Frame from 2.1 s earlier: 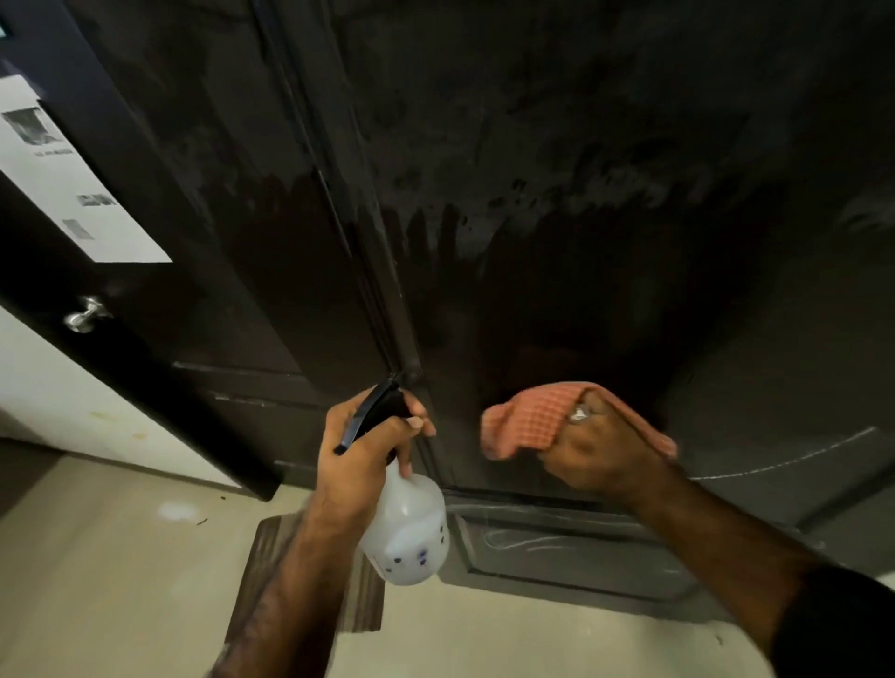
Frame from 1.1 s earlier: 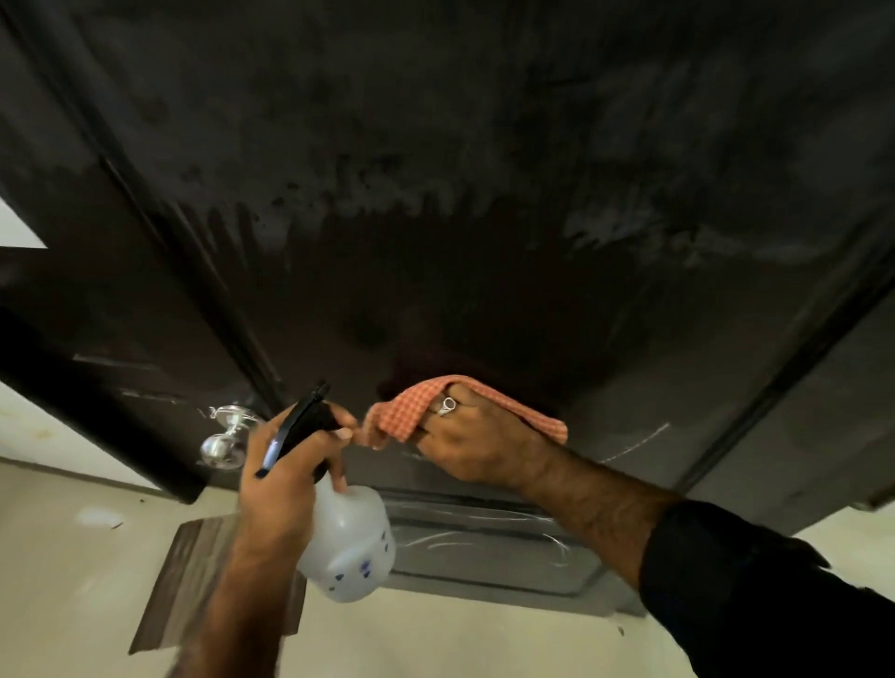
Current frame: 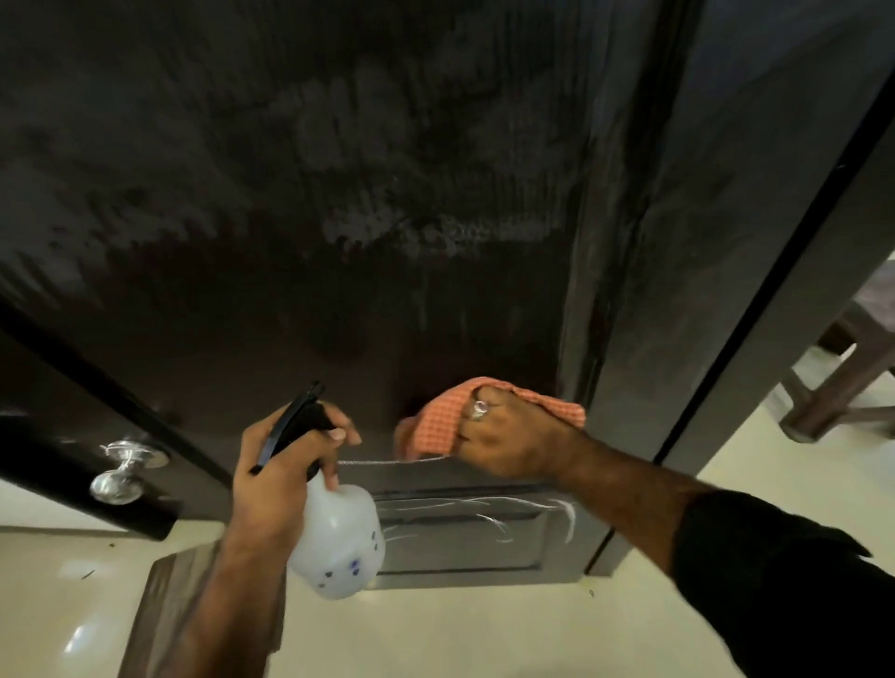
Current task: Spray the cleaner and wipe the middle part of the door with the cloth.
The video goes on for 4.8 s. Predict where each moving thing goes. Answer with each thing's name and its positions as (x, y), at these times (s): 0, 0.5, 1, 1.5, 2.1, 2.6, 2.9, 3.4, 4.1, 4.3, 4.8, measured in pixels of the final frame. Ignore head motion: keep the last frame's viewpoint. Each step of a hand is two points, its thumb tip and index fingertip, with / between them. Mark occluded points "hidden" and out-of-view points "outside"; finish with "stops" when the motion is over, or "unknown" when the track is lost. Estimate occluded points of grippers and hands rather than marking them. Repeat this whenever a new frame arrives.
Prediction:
white spray bottle with black trigger: (333, 517) (440, 509) (474, 514) (479, 549) (474, 544) (478, 543) (470, 540) (454, 542) (443, 559) (424, 557) (405, 562)
orange checkered cloth: (459, 407) (615, 386) (620, 425) (595, 447) (595, 490) (581, 496) (589, 457) (598, 432) (549, 479) (523, 428) (497, 419)
left hand: (343, 439)/(351, 437) (464, 434)/(470, 432) (510, 451)/(516, 454) (528, 492)/(527, 497) (525, 490)/(523, 490) (525, 487)/(525, 488) (516, 482)/(512, 480) (493, 481)/(496, 479) (479, 486)/(480, 491) (458, 483)/(459, 483) (436, 484)/(438, 484)
right hand: (474, 432)/(450, 423) (608, 396)/(616, 382) (628, 420)/(636, 422) (613, 432)/(619, 432) (622, 472)/(611, 481) (607, 478)/(605, 471) (642, 451)/(631, 451) (589, 438)/(607, 426) (548, 479)/(547, 486) (528, 428)/(528, 429) (504, 428)/(504, 429)

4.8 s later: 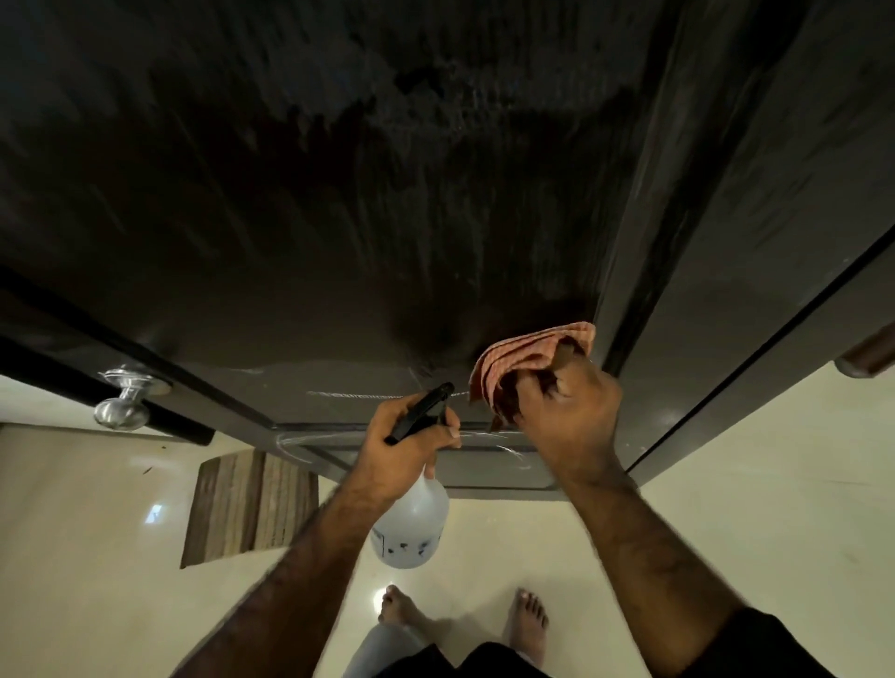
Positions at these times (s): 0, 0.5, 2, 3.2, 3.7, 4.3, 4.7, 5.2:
white spray bottle with black trigger: (413, 506) (373, 519) (309, 529) (253, 527) (223, 520) (196, 525) (167, 523) (156, 527)
orange checkered cloth: (520, 356) (472, 362) (394, 390) (359, 419) (334, 383) (262, 383) (280, 370) (228, 390)
left hand: (448, 427)/(451, 425) (411, 440)/(411, 439) (340, 443)/(334, 434) (278, 449)/(277, 440) (245, 444)/(256, 435) (242, 455)/(233, 431) (207, 449)/(215, 453) (189, 449)/(201, 447)
right hand: (528, 367)/(528, 368) (482, 367)/(493, 367) (415, 387)/(419, 394) (362, 397)/(368, 401) (332, 382)/(332, 385) (292, 368)/(295, 366) (288, 372)/(287, 378) (244, 377)/(252, 387)

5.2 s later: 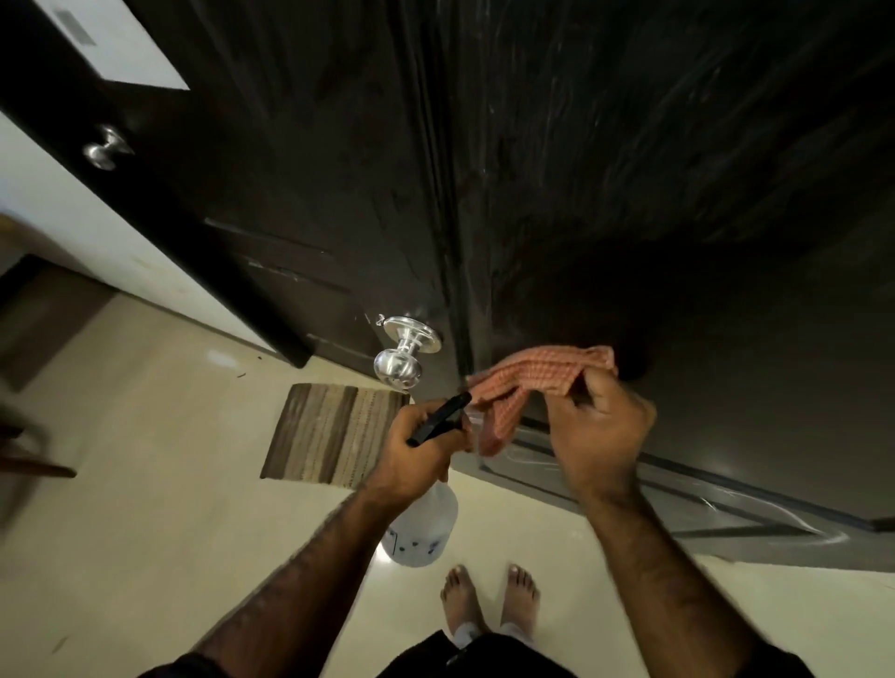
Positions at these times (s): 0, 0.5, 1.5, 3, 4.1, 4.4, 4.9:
white spray bottle with black trigger: (422, 509) (403, 531) (318, 478) (254, 456) (409, 523) (470, 543) (522, 543)
orange checkered cloth: (529, 380) (505, 323) (473, 363) (418, 421) (480, 478) (553, 496) (604, 497)
left hand: (463, 431)/(468, 429) (432, 450)/(438, 453) (362, 412)/(368, 414) (316, 407)/(301, 393) (433, 488)/(436, 487) (506, 513)/(507, 510) (562, 513)/(563, 516)
right hand: (555, 372)/(560, 387) (524, 326)/(524, 337) (477, 359)/(481, 357) (447, 416)/(461, 398) (485, 476)/(492, 453) (566, 482)/(566, 475) (607, 486)/(614, 482)

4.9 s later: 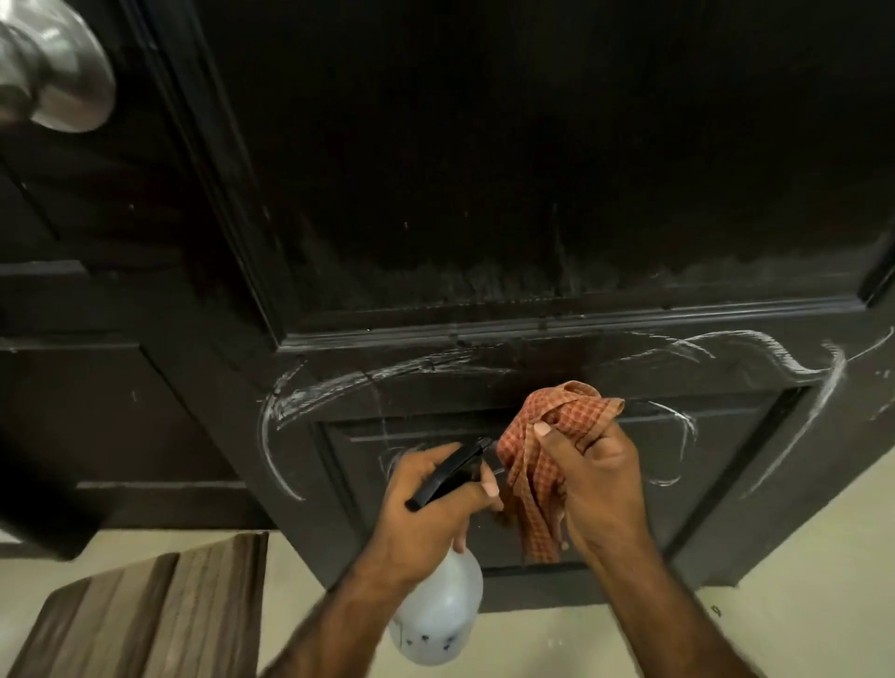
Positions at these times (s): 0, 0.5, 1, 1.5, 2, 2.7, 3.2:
white spray bottle with black trigger: (439, 584) (376, 509) (568, 471) (634, 435) (636, 424) (702, 441) (732, 437)
orange checkered cloth: (545, 447) (545, 361) (709, 329) (805, 305) (878, 223) outside outside
left hand: (490, 483)/(494, 492) (430, 421)/(437, 428) (628, 374)/(619, 389) (702, 344)/(702, 356) (678, 326)/(690, 333) (771, 349)/(763, 358) (786, 350)/(800, 360)
right hand: (543, 426)/(549, 415) (519, 385)/(532, 371) (706, 364)/(709, 337) (776, 315)/(806, 300) (783, 242)/(833, 211) (883, 335)/outside (878, 335)/outside

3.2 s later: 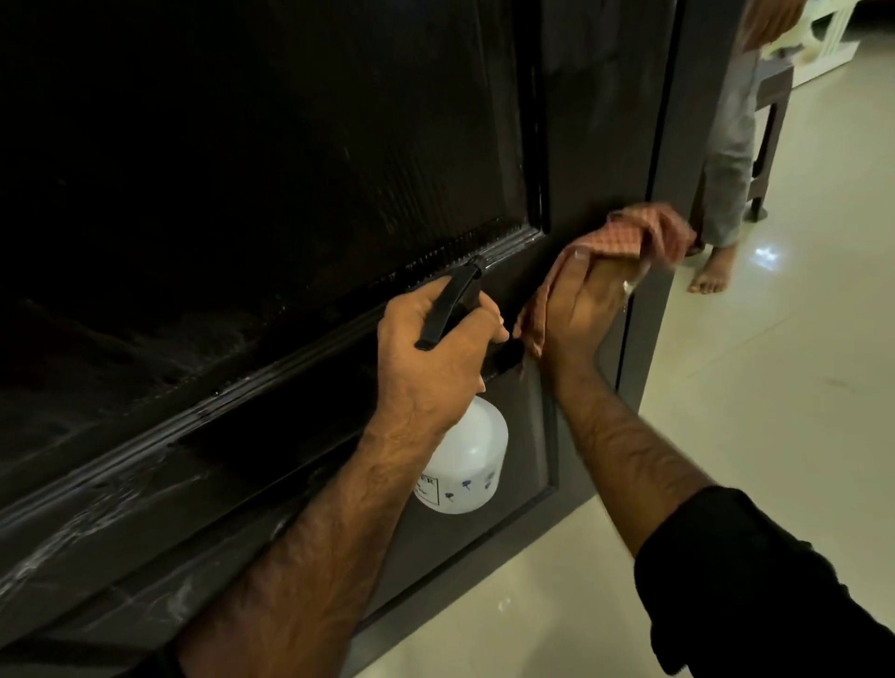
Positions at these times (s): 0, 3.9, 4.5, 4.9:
white spray bottle with black trigger: (461, 433) outside outside outside
orange checkered cloth: (615, 245) outside outside outside
left hand: (480, 315)/(492, 322) outside outside outside
right hand: (577, 247)/(612, 235) outside outside outside

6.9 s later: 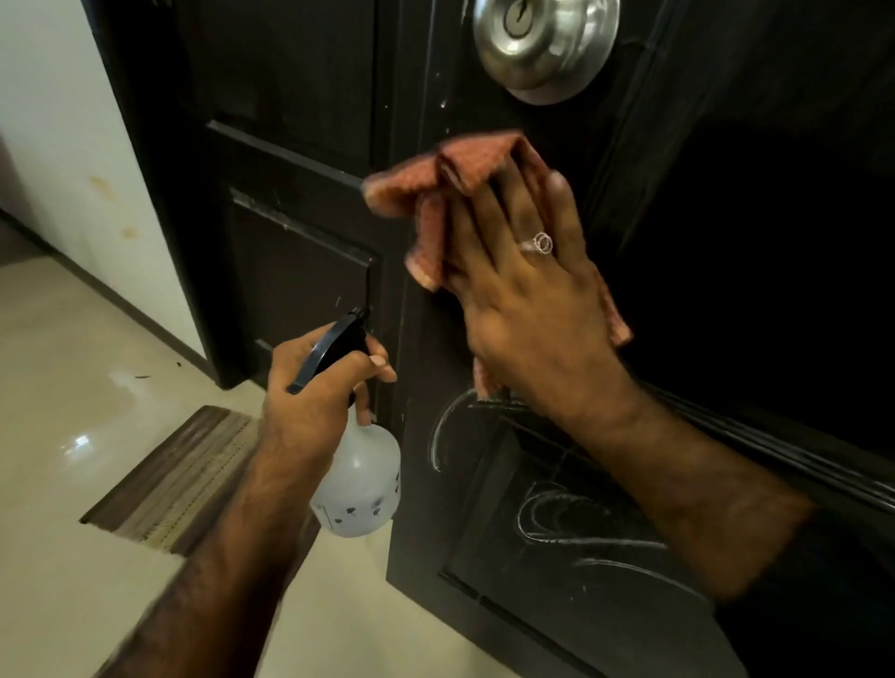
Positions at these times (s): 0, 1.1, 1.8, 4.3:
white spray bottle with black trigger: (355, 456) (293, 466) (320, 586) (443, 579)
orange checkered cloth: (464, 203) (412, 290) (409, 461) (858, 530)
left hand: (376, 354)/(378, 342) (330, 389)/(339, 393) (371, 505)/(369, 491) (482, 491)/(489, 504)
right hand: (467, 272)/(458, 184) (433, 353)/(432, 287) (447, 507)/(416, 460) (750, 503)/(817, 497)

